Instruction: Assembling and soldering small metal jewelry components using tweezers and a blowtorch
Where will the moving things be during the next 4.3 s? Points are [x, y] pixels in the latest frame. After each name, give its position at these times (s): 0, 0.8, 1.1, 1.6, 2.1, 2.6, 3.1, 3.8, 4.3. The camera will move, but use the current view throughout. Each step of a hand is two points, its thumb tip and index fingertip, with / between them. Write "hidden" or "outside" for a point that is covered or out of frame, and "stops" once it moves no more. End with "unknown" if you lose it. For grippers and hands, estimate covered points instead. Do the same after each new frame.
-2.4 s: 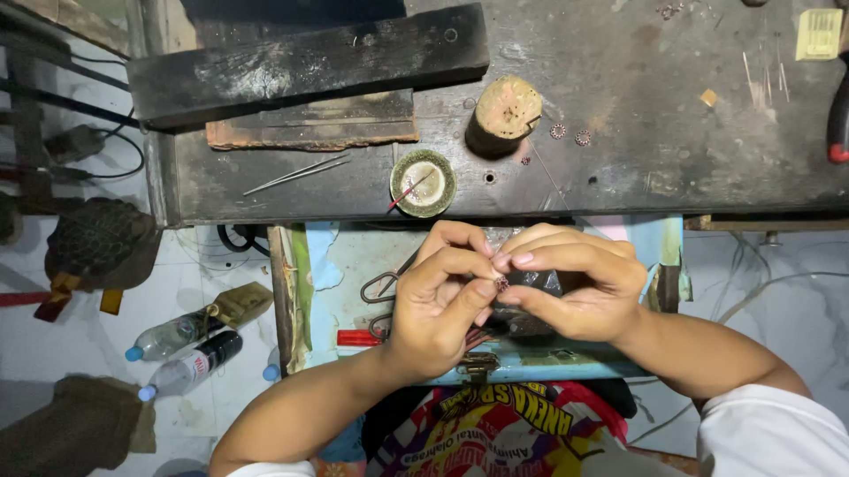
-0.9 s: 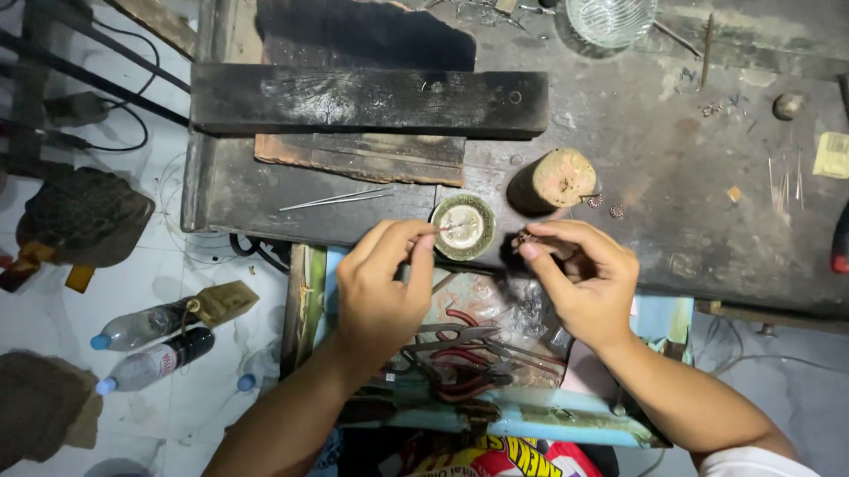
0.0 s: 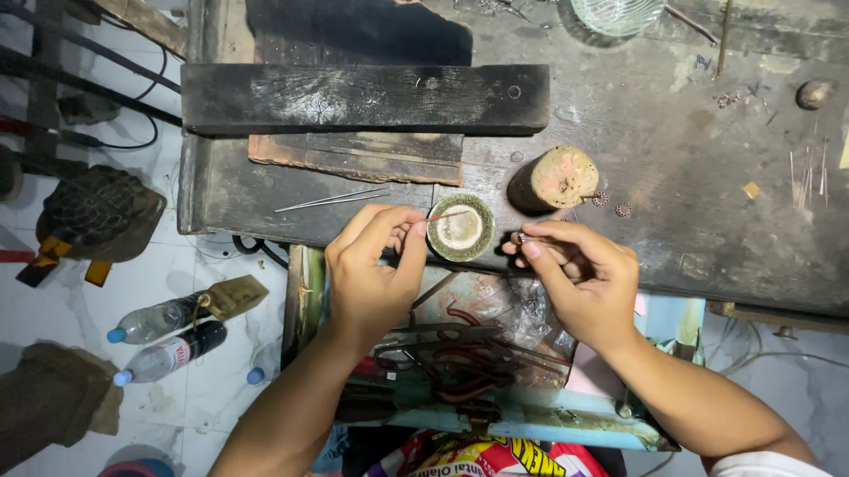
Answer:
small copper jewelry piece: [519, 238] [513, 241] [510, 245] [507, 253] stops
thin red-handled applicator: [444, 216] [449, 227] [455, 241] [470, 253] stops
left hand: [418, 221]/[422, 218] [424, 230]/[430, 236] [428, 238]/[434, 244] [444, 247]/[450, 251] stops
right hand: [522, 243]/[523, 230] [519, 245]/[522, 232] [517, 247]/[522, 238] [515, 256]/[519, 251] [514, 257]/[518, 250] [513, 258]/[517, 251] stops

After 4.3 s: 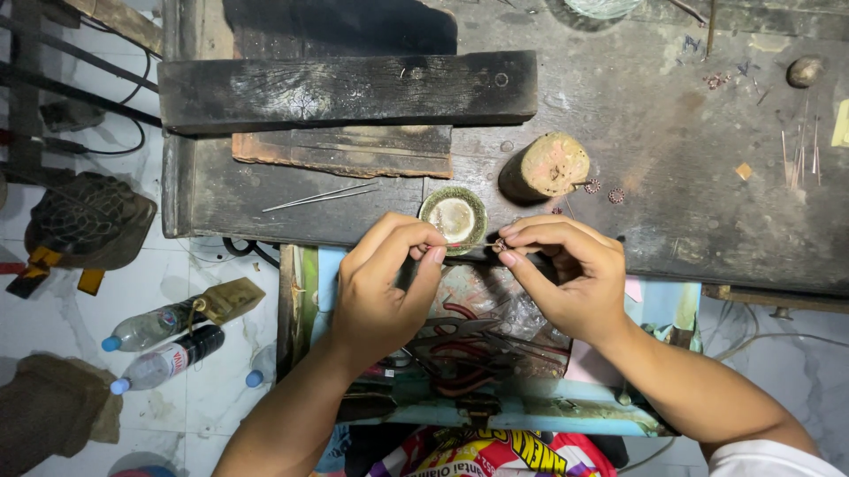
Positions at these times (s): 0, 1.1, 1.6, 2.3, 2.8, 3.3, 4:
thin red-handled applicator: [459, 245] [439, 216] [439, 218] [456, 242] [460, 246] stops
left hand: [438, 241]/[444, 243] [415, 223]/[417, 225] [418, 222]/[421, 226] [431, 240]/[437, 241] [438, 242]/[441, 242] stops
right hand: [499, 249]/[510, 245] [512, 235]/[513, 229] [511, 235]/[516, 230] [508, 242]/[508, 238] [503, 246]/[503, 242] stops

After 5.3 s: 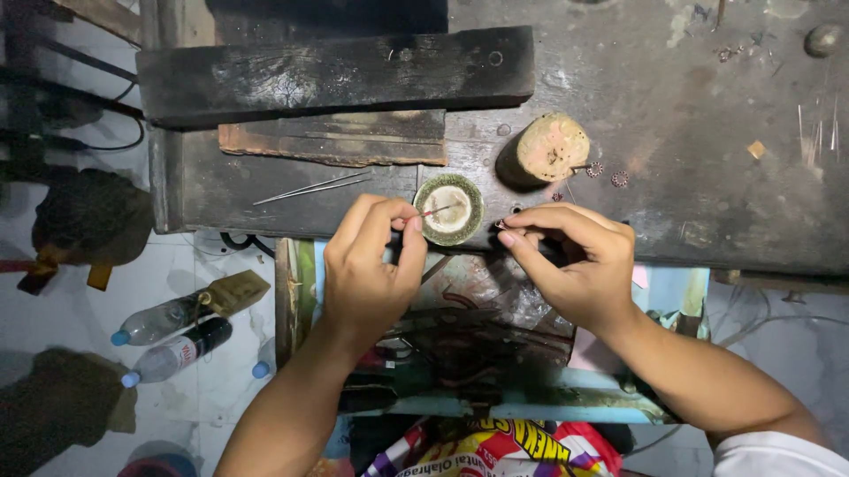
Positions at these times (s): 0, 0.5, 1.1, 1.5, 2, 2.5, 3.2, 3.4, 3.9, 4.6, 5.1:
small copper jewelry piece: [500, 225] [498, 227] [500, 228] [500, 227] [498, 229] [498, 229] [499, 230] [500, 230] [495, 250] [490, 270] [487, 272]
thin red-handled applicator: [435, 211] [449, 230] [432, 202] [437, 212] [453, 234] [455, 233] [454, 234] [435, 219] [428, 215] stops
left hand: [412, 214]/[417, 216] [425, 228]/[429, 233] [410, 209]/[412, 211] [415, 219]/[420, 222] [433, 233]/[436, 235] [436, 234]/[438, 234] [434, 234]/[437, 234] [415, 224]/[421, 225] [484, 270]/[475, 240] [477, 283]/[483, 265] [485, 279]/[487, 266]
right hand: [506, 226]/[510, 224] [505, 229]/[509, 227] [505, 228]/[510, 226] [504, 228]/[509, 226] [505, 231]/[509, 228] [501, 232]/[508, 231] [503, 232]/[510, 232] [504, 231]/[511, 229] [502, 254]/[509, 249] [501, 272]/[505, 280] [499, 277]/[507, 272]

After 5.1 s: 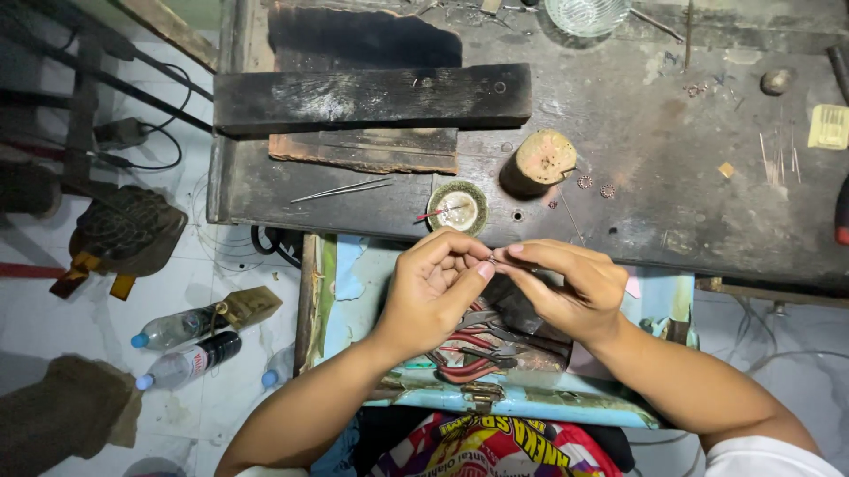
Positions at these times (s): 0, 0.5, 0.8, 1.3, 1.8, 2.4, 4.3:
small copper jewelry piece: [491, 257] [461, 188] [442, 144] [409, 67] [408, 73] [423, 80] [429, 84]
left hand: [489, 266]/[491, 255] [414, 137]/[419, 137] [412, 79]/[409, 74] [405, 74]/[401, 64] [404, 79]/[403, 72] [418, 84]/[413, 78] unknown
right hand: [501, 260]/[508, 253] [498, 264]/[504, 245] [491, 268]/[503, 241] [495, 271]/[505, 237] [494, 270]/[500, 234] [490, 272]/[498, 231] unknown

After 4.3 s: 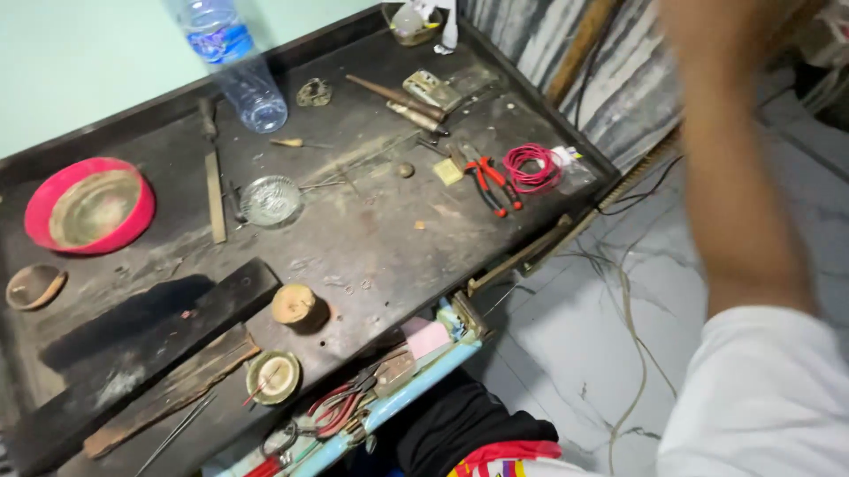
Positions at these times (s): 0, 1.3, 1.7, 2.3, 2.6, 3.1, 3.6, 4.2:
metal blowtorch: hidden hidden hidden outside outside [252, 421] [296, 373] [289, 386]
red lighter: [264, 468] [264, 468] [264, 468] [264, 468] [264, 468] [264, 468] [250, 422] [231, 360]
right hand: [553, 83]/[603, 29] [514, 199]/[516, 177] [482, 254]/[474, 228] [387, 400]/[368, 385] outside [305, 459]/outside [347, 447]/[329, 385] [332, 466]/[313, 402]

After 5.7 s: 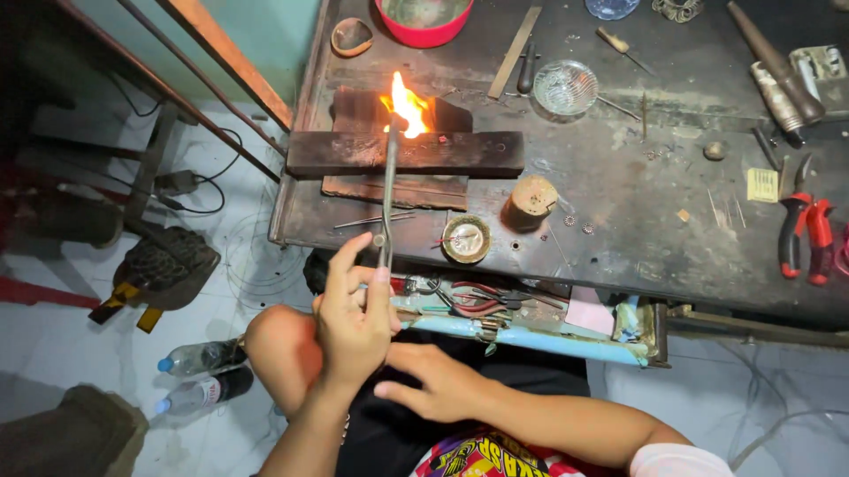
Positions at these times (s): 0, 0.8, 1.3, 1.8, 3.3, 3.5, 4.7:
right hand: [377, 389]/[365, 369] [381, 383]/[392, 376] [380, 397]/[390, 379] [386, 393]/[385, 371] [446, 358]/[447, 348] stops

